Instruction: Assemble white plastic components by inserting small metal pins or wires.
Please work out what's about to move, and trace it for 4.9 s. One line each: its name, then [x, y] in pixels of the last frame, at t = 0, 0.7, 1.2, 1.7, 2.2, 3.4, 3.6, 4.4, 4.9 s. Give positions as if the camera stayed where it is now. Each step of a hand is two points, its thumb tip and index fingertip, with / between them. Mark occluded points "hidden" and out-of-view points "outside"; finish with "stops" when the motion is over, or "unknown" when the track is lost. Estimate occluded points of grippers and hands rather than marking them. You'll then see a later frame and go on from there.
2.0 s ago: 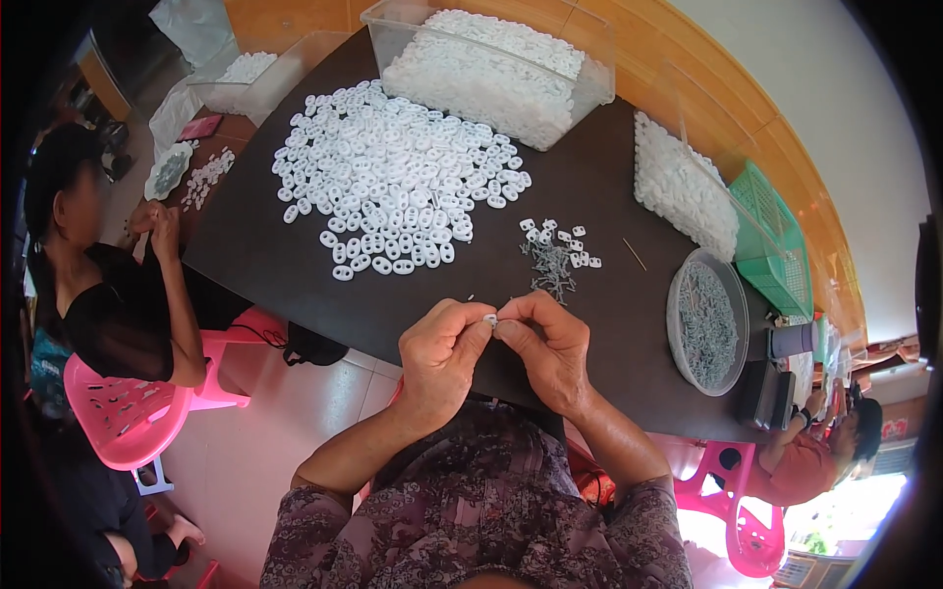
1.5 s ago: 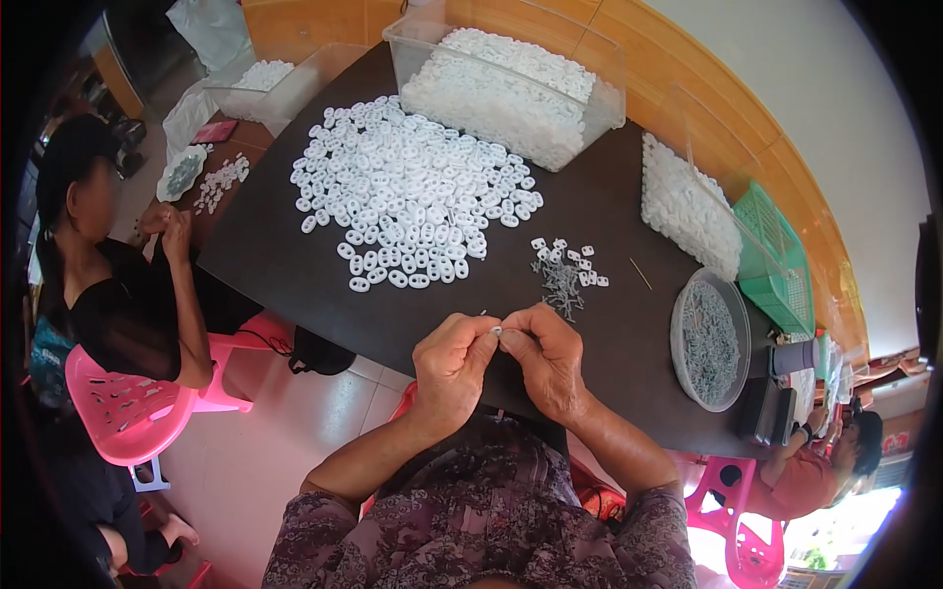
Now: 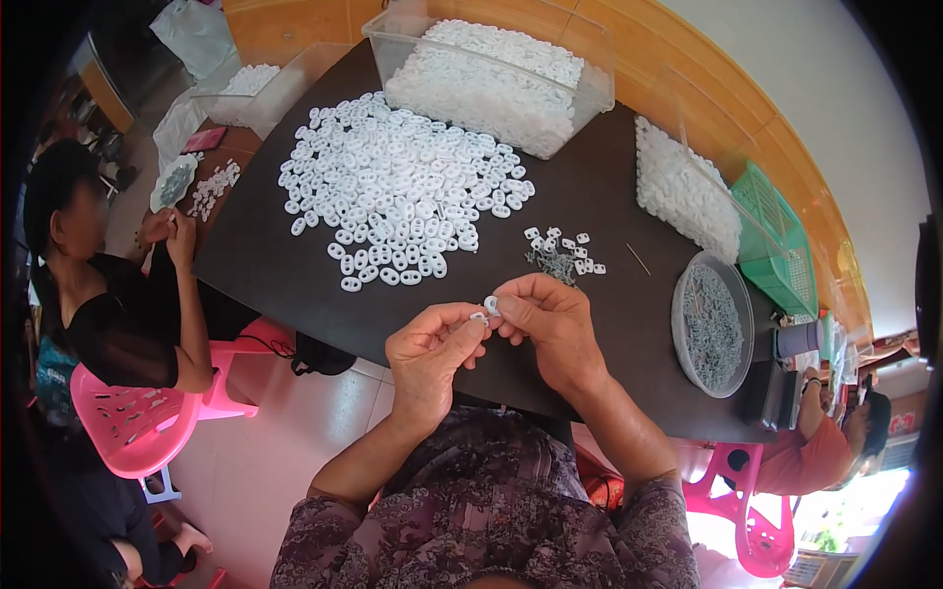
white oval two-hole plastic shell: [494, 306] [490, 305] [488, 304] [486, 303] [482, 307] [482, 311] [487, 313] [489, 326] [488, 332]
small white two-hole plastic insert: [479, 318] [473, 318] [472, 318] [475, 315] [476, 316] [479, 323] [484, 325] [486, 338] [486, 347]
left hand: [476, 321]/[478, 310] [473, 321]/[474, 311] [472, 323]/[474, 312] [475, 318]/[476, 307] [477, 321]/[474, 292] [469, 320]/[470, 291] [471, 322]/[475, 294] [475, 339]/[481, 312] [467, 338]/[475, 317]

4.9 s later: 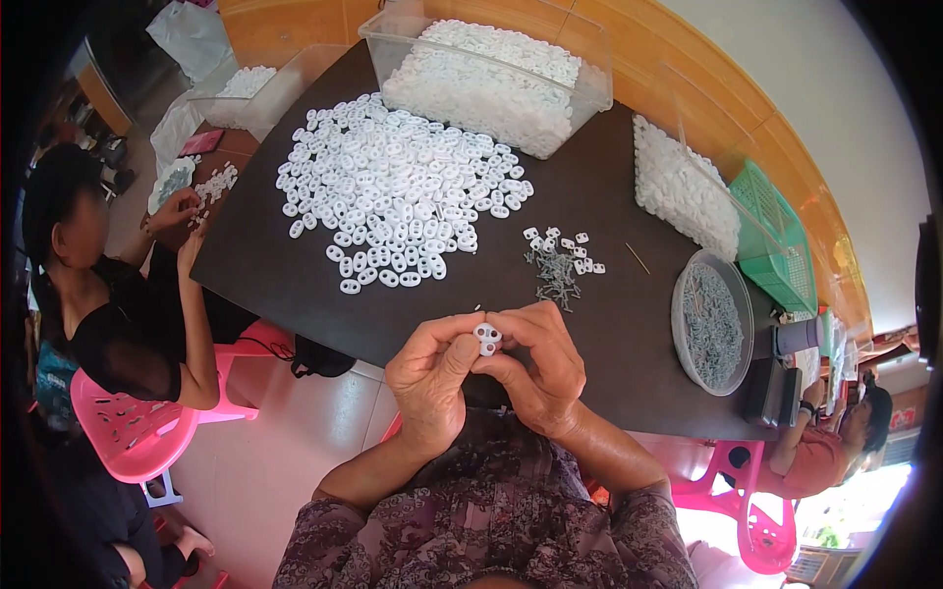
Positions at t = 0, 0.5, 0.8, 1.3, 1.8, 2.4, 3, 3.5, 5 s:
white oval two-hole plastic shell: [488, 333] [480, 338] [482, 344] [484, 343] [480, 337] [480, 336] [482, 332] [484, 338] [471, 349]
small white two-hole plastic insert: [486, 348] [482, 351] [484, 358] hidden hidden hidden [482, 348] [482, 354] [471, 360]
left hand: [467, 339]/[475, 318] [461, 349]/[467, 324] [464, 358]/[469, 327] [488, 361]/[477, 323] [483, 356]/[473, 317] [482, 354]/[472, 317] [472, 345]/[470, 313] [474, 352]/[471, 315] [463, 359]/[460, 327]
right hand: [476, 359]/[493, 317] [474, 362]/[488, 322] [487, 359]/[491, 327] [497, 345]/[496, 328] [496, 338]/[497, 321] [499, 335]/[495, 319] [485, 358]/[489, 324] [483, 364]/[494, 324] [463, 372]/[479, 333]

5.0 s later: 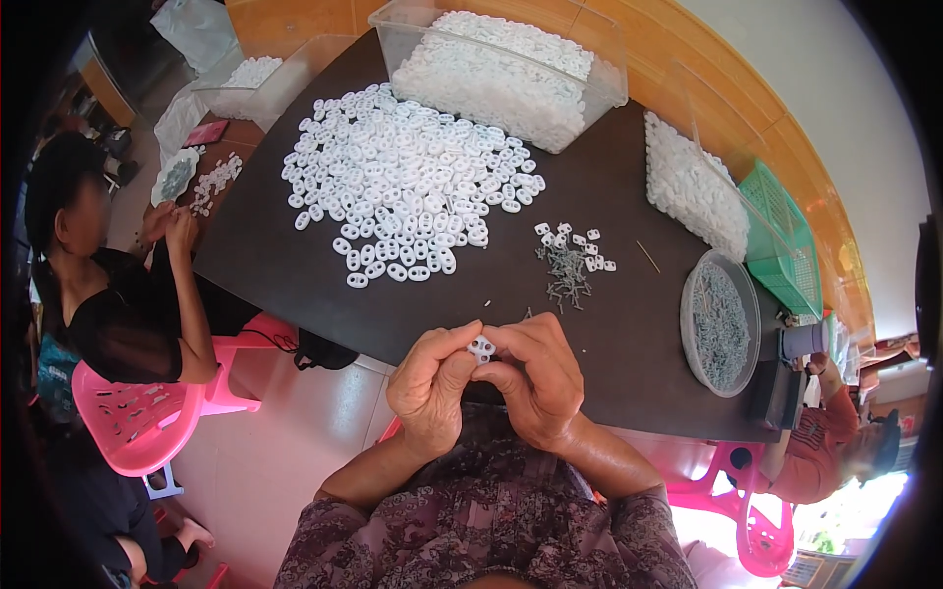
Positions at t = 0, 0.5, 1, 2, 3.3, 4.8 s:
right hand: [473, 370]/[490, 330] [474, 368]/[494, 335] [475, 366]/[495, 337] [499, 352]/[502, 332] [501, 347]/[502, 352] [486, 360]/[492, 320]

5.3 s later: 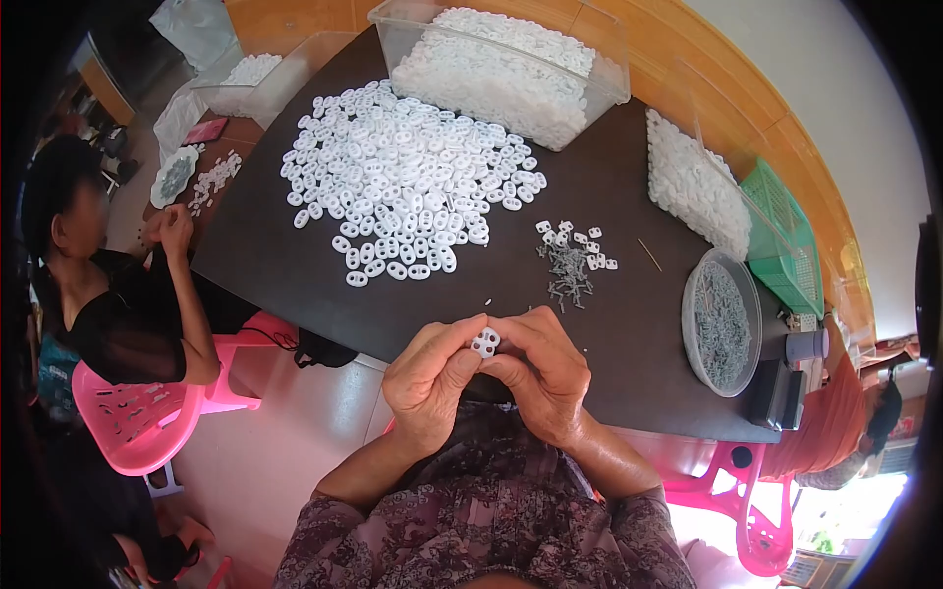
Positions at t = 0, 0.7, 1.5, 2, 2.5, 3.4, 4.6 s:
left hand: [479, 354]/[476, 317] [477, 351]/[477, 321] [473, 360]/[469, 327] [474, 360]/[472, 332] [474, 362]/[472, 335] [469, 346]/[476, 321] [487, 320]/[489, 306]
right hand: [483, 364]/[491, 322] [478, 364]/[489, 323] [471, 375]/[485, 328] [473, 372]/[487, 330] [471, 366]/[490, 329] [481, 351]/[495, 321] [544, 311]/[538, 302]

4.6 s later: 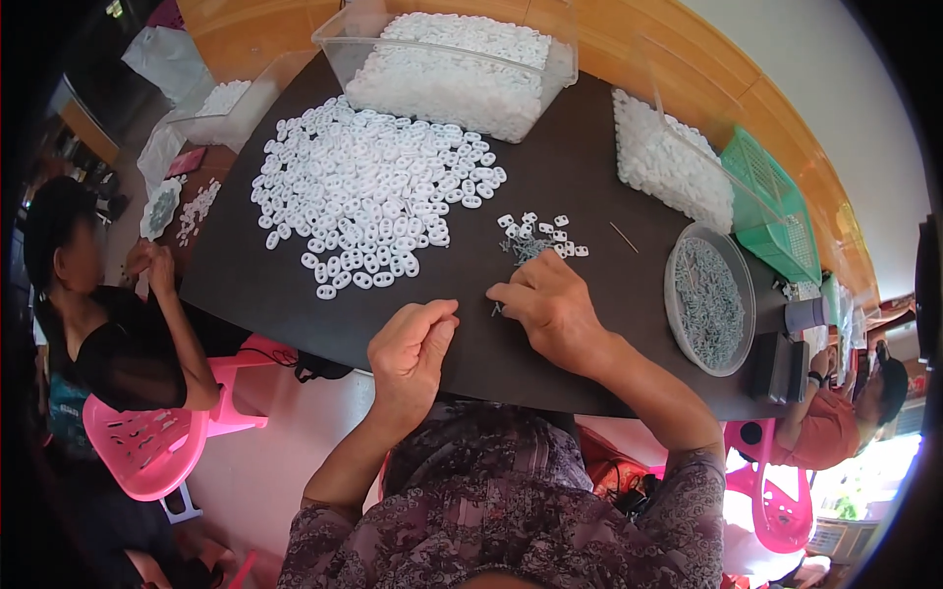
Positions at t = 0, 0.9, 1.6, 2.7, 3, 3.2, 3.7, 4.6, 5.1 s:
small white two-hole plastic insert: [505, 221] [505, 221] [505, 221] hidden hidden hidden hidden [488, 328] [487, 329]
small gray metal wire spring: [497, 308] hidden [501, 291] hidden hidden hidden [480, 223] stops
small gray metal wire spring: hidden hidden hidden hidden hidden hidden [544, 293] [498, 328] [494, 328]
left hand: [451, 321]/[451, 307] [477, 319]/[477, 316] [481, 309]/[477, 303] [497, 210]/[502, 210] [492, 219]/[497, 212] [488, 224]/[494, 221] [463, 255]/[455, 255] [482, 325]/[487, 324] [485, 326]/[487, 330]
right hand: [512, 306]/[503, 298] [504, 309]/[504, 309] [530, 289]/[530, 283] [587, 312]/[587, 306] [578, 309]/[577, 303] [571, 307]/[570, 300] [552, 299]/[557, 289] [511, 333]/[513, 314] unknown

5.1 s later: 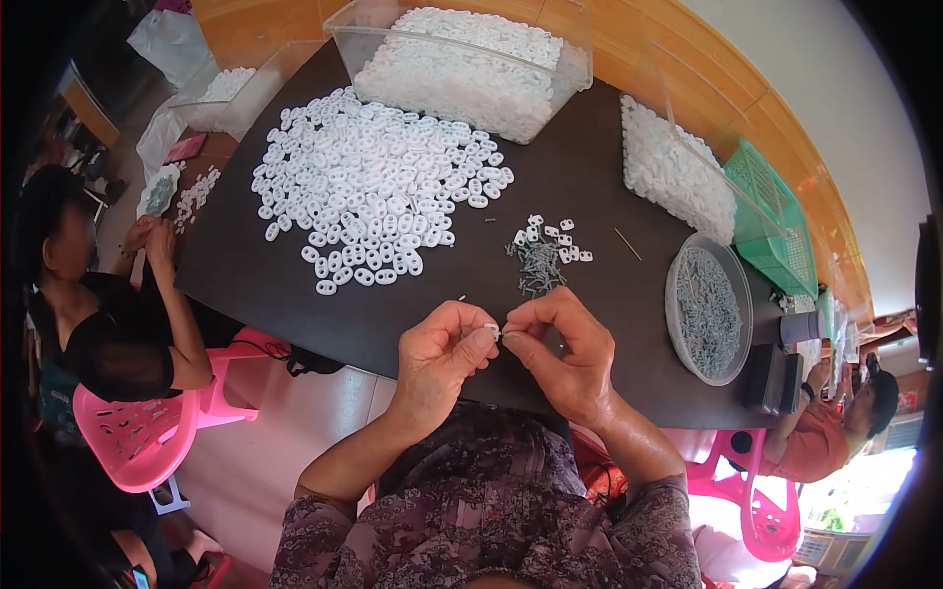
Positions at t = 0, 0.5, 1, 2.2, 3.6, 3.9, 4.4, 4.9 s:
small white two-hole plastic insert: [492, 331] [488, 330] [482, 329] [474, 323] stops
small gray metal wire spring: [500, 330] [495, 330] [490, 330] [482, 322] hidden [480, 327] stops
left hand: [492, 328]/[492, 332] [488, 332]/[485, 328] [481, 329]/[481, 328] [473, 325]/[477, 322] [473, 328]/[474, 324] [473, 329]/[472, 327] [463, 327]/[466, 312] [467, 328]/[469, 318]

